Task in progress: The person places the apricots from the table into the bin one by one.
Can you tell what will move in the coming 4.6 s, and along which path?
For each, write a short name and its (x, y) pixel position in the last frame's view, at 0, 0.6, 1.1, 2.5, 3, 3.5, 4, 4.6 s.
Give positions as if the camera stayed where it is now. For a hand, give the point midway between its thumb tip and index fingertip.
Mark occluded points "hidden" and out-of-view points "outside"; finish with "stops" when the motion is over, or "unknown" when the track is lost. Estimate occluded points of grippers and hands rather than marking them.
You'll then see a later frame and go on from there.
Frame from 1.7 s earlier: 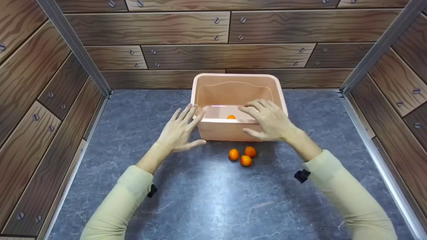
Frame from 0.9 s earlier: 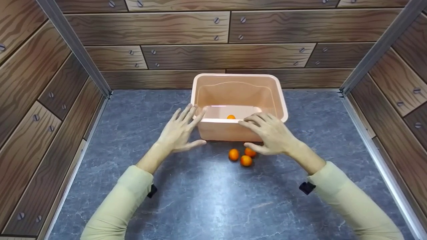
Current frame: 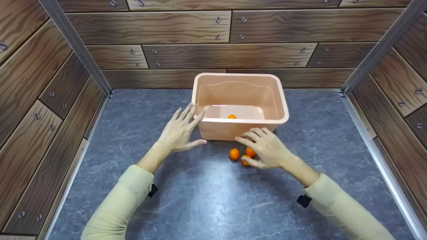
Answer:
right hand: (244, 151) (243, 158) (239, 158) stops

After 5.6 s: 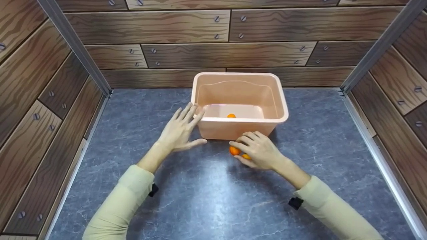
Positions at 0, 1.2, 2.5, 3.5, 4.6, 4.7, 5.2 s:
small orange apricot: (234, 150) (239, 137) (248, 115) (249, 107) (246, 110) stops
right hand: (238, 153) (240, 139) (249, 118) (249, 110) (250, 111) (250, 112) (251, 119)

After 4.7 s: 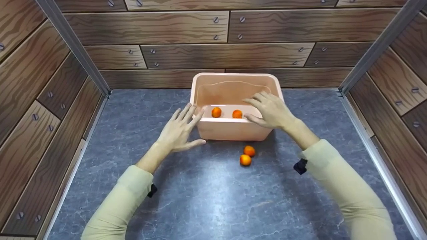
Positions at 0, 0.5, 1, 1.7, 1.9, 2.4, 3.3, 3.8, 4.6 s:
right hand: (249, 112) (250, 119) (251, 131) (250, 147) (250, 151) (249, 159) (249, 163) (248, 164) (248, 160)

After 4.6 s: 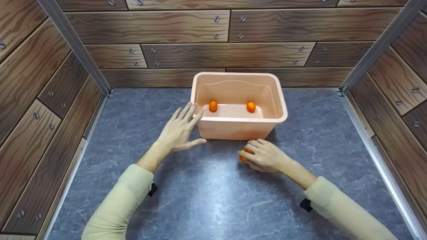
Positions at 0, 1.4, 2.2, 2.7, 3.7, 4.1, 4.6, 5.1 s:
small orange apricot: (245, 156) (252, 117) (257, 109) (258, 111) (260, 114) stops
right hand: (248, 159) (256, 121) (258, 114) (257, 116) (253, 134) (251, 143) (252, 152) (254, 154)

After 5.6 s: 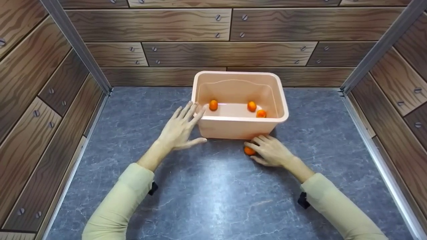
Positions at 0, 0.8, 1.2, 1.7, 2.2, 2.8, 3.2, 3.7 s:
small orange apricot: (250, 150) (247, 152) (245, 152) (244, 149) (247, 139) (250, 127) (256, 113) (255, 107)
right hand: (253, 153) (250, 154) (248, 154) (247, 152) (249, 142) (253, 131) (258, 117) (258, 111)

